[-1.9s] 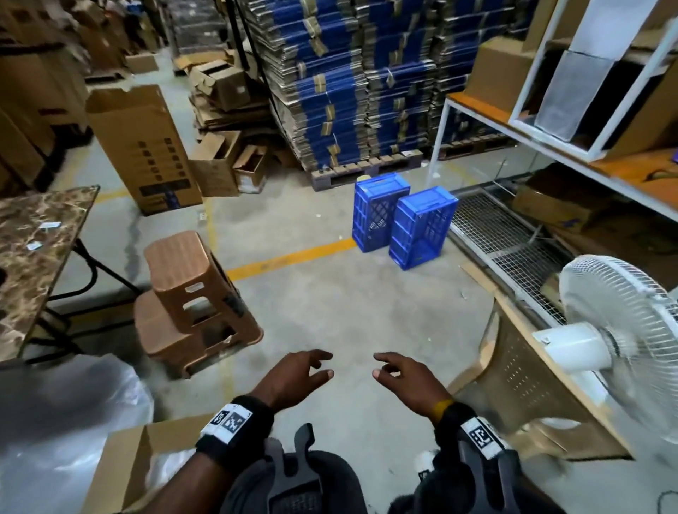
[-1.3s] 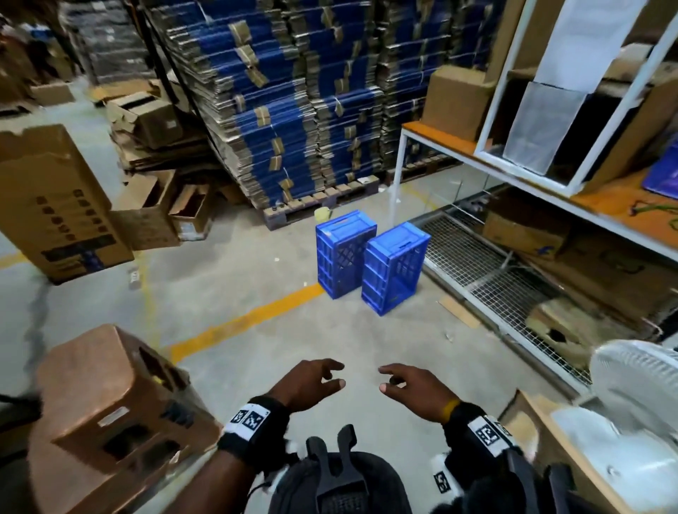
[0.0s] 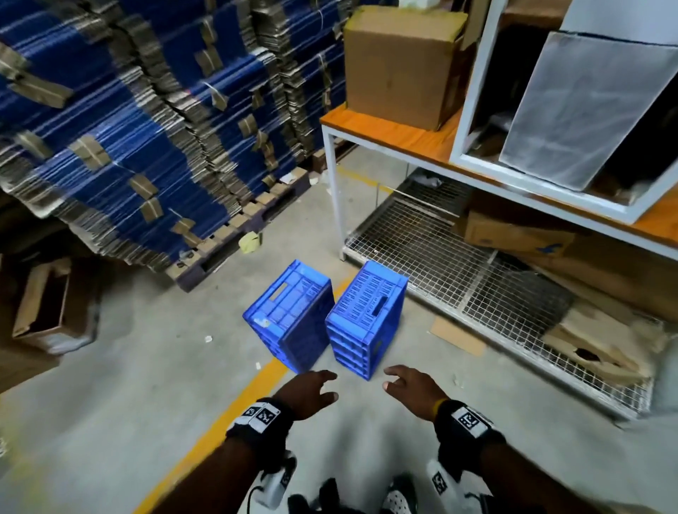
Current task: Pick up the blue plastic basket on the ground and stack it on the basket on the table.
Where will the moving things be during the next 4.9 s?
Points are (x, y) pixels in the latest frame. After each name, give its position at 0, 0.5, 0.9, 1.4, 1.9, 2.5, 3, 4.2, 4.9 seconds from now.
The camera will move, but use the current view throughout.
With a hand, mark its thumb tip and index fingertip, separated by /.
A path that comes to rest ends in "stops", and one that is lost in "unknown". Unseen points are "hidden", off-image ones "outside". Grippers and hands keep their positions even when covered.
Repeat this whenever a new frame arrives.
blue plastic basket: (367, 318) (367, 318) (374, 319) (377, 327) (390, 360) (409, 402) outside hidden hidden
left hand: (336, 393)/(333, 372) (348, 314)/(344, 307) (350, 307)/(348, 293) (354, 303)/(347, 305) (398, 314)/(414, 296) (421, 424)/(443, 401) outside unknown
right hand: (384, 385)/(384, 374) (366, 319)/(378, 316) (368, 317)/(389, 310) (379, 317)/(385, 327) (407, 319)/(420, 323) outside unknown

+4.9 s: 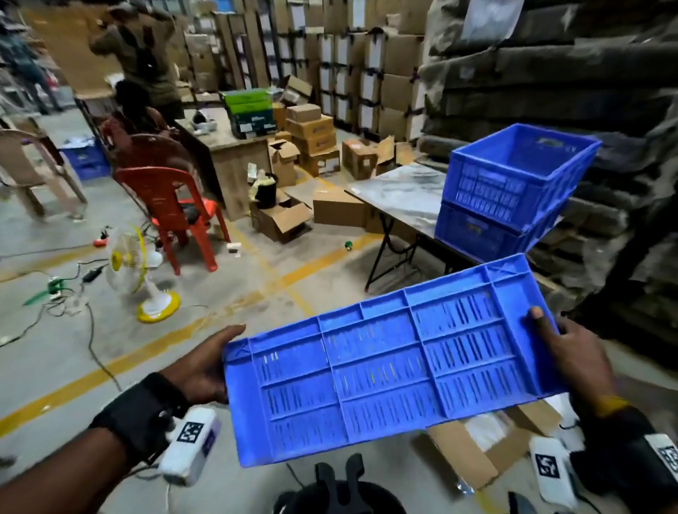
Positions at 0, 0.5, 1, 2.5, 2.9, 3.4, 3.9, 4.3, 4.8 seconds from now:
blue plastic basket: (392, 366) (345, 280) (335, 184) (436, 95) (440, 95) (445, 84) (468, 95) (471, 93) (486, 90)
left hand: (249, 329)/(272, 354) (228, 250)/(229, 252) (260, 184)/(261, 185) (419, 85)/(419, 88) (435, 76)/(432, 92) (463, 79)/(460, 84) (468, 88)/(475, 83) (467, 93)/(477, 89) (486, 82)/(496, 84)

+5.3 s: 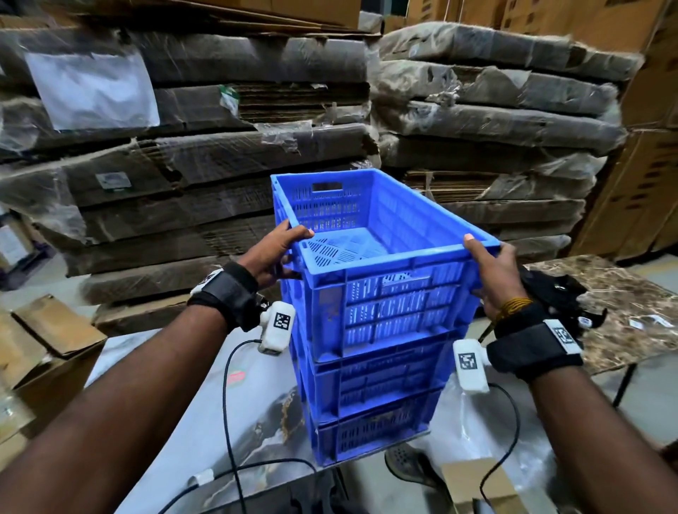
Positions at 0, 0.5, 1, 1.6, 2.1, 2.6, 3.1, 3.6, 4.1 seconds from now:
blue plastic basket: (379, 263) (384, 261) (388, 260) (374, 261) (326, 269) (326, 269) (326, 269) hidden hidden
left hand: (315, 238)/(315, 227) (311, 232)/(312, 232) (314, 228)/(296, 225) (318, 232)/(300, 219) (340, 286)/(341, 250) (352, 353)/(362, 333) outside outside outside
right hand: (467, 236)/(482, 242) (468, 235)/(483, 242) (468, 235)/(489, 239) (470, 240)/(474, 234) (405, 286)/(422, 243) (454, 503)/(468, 453) outside unknown

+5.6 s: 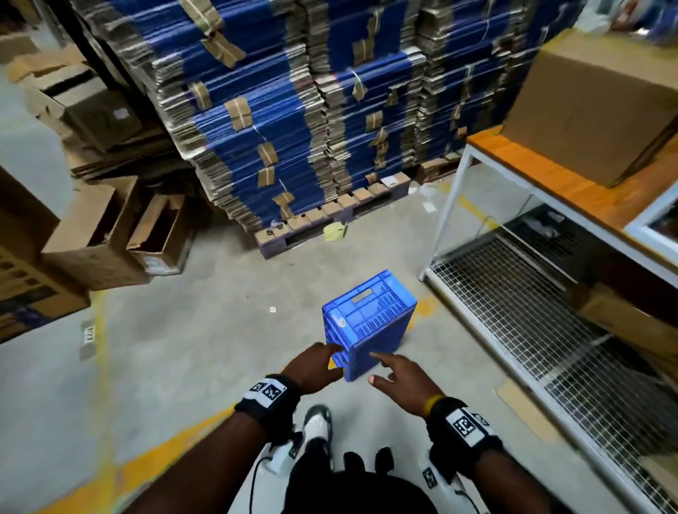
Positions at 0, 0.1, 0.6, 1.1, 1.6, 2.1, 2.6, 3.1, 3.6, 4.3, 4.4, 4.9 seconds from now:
blue plastic basket with barcode label: (369, 321) (369, 321) (378, 329) (382, 349) (363, 330) (361, 320) (266, 357) (99, 478) hidden hidden hidden hidden
left hand: (343, 370)/(340, 347) (347, 346)/(344, 326) (352, 294)/(350, 285) (358, 304)/(355, 305) (379, 295)/(373, 295) (344, 308)/(341, 313) (159, 511)/(150, 513) outside unknown
right hand: (371, 379)/(371, 354) (371, 353)/(371, 333) (361, 296)/(366, 291) (364, 293)/(370, 294) (379, 279)/(392, 291) (329, 289)/(342, 299) (216, 410)/(206, 350) unknown

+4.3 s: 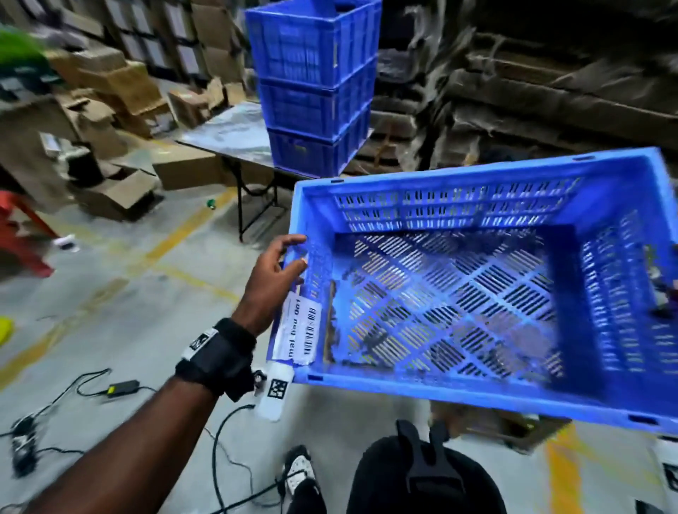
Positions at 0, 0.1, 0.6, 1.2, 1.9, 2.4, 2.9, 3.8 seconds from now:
blue plastic basket with barcode label: hidden hidden hidden (195, 142) (175, 139) (192, 133) (225, 109) (231, 113)

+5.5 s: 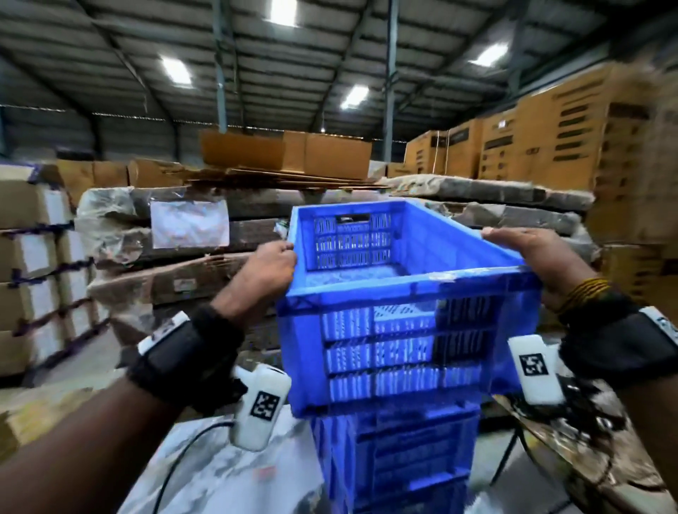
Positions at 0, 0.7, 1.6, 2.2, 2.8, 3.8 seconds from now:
blue plastic basket with barcode label: (403, 307) (453, 301) (420, 285) stops
left hand: (307, 272)/(302, 260) (378, 286)/(383, 277) (374, 321)/(357, 300) (370, 335)/(373, 338) (368, 340)/(369, 353) (361, 357)/(356, 342)
right hand: (479, 233)/(474, 233) (552, 269)/(530, 260) (483, 320)/(476, 312) (480, 323)/(476, 329) (484, 322)/(476, 329) (486, 334)/(484, 323)

